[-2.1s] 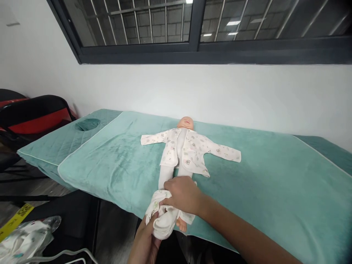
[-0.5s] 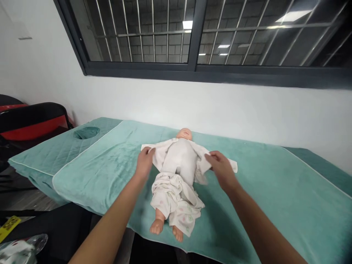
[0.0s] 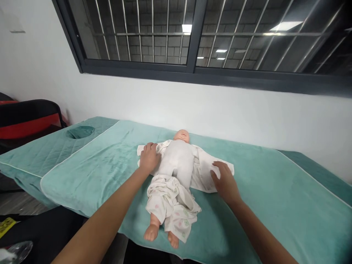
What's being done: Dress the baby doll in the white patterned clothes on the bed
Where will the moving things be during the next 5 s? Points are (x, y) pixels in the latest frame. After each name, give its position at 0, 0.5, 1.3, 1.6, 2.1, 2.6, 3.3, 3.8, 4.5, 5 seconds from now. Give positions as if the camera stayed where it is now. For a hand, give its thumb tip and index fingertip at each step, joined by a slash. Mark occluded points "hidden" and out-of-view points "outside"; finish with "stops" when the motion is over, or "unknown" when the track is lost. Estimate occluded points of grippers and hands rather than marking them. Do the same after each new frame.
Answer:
white patterned baby pants: (173, 205) (173, 205) (173, 214) (175, 211) (173, 197) (175, 193) (177, 191) stops
left hand: (157, 154)/(158, 146) (155, 143)/(155, 142) (160, 191)/(163, 186) (163, 197)/(162, 195) (161, 161)/(160, 161) (162, 160)/(164, 161) (165, 166)/(161, 166) (167, 160)/(164, 159) (165, 158)/(166, 156) (170, 153)/(167, 155)
right hand: (213, 170)/(213, 164) (202, 156)/(203, 151) (189, 204)/(192, 200) (193, 184)/(193, 188) (191, 168)/(187, 158) (192, 158)/(193, 159) (196, 162)/(198, 167) (199, 163)/(199, 159) (198, 162)/(196, 160) (197, 155)/(195, 157)

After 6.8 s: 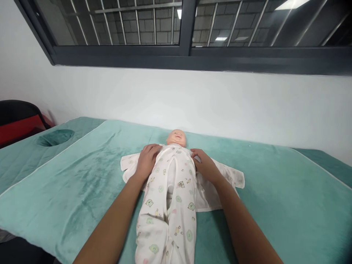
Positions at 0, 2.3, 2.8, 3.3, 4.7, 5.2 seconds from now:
white patterned baby pants: (169, 205) (175, 216) (177, 211) (179, 225) outside outside
right hand: (193, 158)/(192, 159) (192, 172)/(186, 164) (196, 167)/(192, 167) (198, 171)/(195, 167) outside unknown

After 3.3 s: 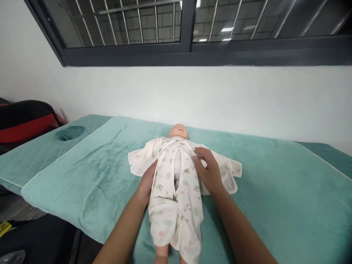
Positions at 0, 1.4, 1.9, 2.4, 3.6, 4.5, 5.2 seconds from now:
white patterned baby pants: (177, 195) (180, 201) (178, 210) (177, 220) stops
right hand: (196, 160)/(195, 156) outside unknown

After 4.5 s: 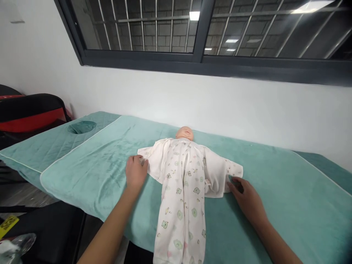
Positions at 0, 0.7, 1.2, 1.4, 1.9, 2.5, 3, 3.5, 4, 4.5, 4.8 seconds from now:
left hand: (145, 161)/(142, 158) (145, 162)/(145, 162) (186, 177)/(194, 181) (185, 186)/(192, 190) (183, 139)/(182, 142) (189, 134)/(188, 137) (188, 135)/(186, 135) (187, 136)/(186, 134) (186, 134)/(186, 135) (184, 138)/(187, 138) (187, 140)/(186, 145)
right hand: (229, 183)/(231, 179) (186, 170)/(187, 173) (198, 191)/(195, 190) (202, 194)/(198, 196) (187, 142)/(190, 145) (190, 135)/(188, 135) (187, 139)/(186, 138) (184, 142)/(182, 137) (188, 138)/(187, 138) (188, 140)/(189, 139) (186, 147)/(194, 150)

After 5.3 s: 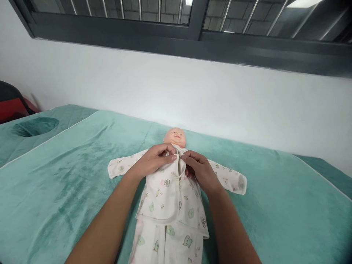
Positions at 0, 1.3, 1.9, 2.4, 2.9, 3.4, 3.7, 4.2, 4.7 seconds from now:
white patterned baby shirt: (174, 186) (174, 186) (173, 187) (170, 183) (171, 194) (172, 192) stops
left hand: (178, 156)/(174, 160) (178, 153)/(174, 162) (177, 155)/(173, 157) (165, 183)/(167, 186) (175, 185)/(176, 187) (175, 185)/(175, 184) (172, 183)/(173, 180) (169, 183)/(167, 183) (167, 185)/(161, 182)
right hand: (183, 155)/(184, 165) (175, 165)/(179, 158) (175, 164)/(183, 167) (172, 186)/(178, 194) (176, 185)/(182, 199) (179, 184)/(179, 201) (171, 195)/(176, 187) (171, 196)/(174, 186) (170, 194)/(173, 188)

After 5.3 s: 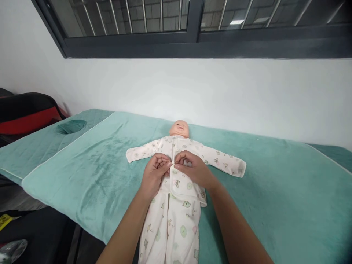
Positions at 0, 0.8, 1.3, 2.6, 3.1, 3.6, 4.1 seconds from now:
left hand: (172, 162)/(168, 160) (148, 195)/(154, 184) (138, 191)/(141, 192) (151, 192)/(156, 192) (129, 155)/(132, 147) (126, 150)/(131, 145) (125, 147)/(127, 145)
right hand: (176, 165)/(176, 165) (197, 207)/(197, 196) (209, 212)/(208, 213) (198, 211)/(198, 213) (235, 168)/(242, 171) (241, 165)/(244, 168) (237, 165)/(236, 159)

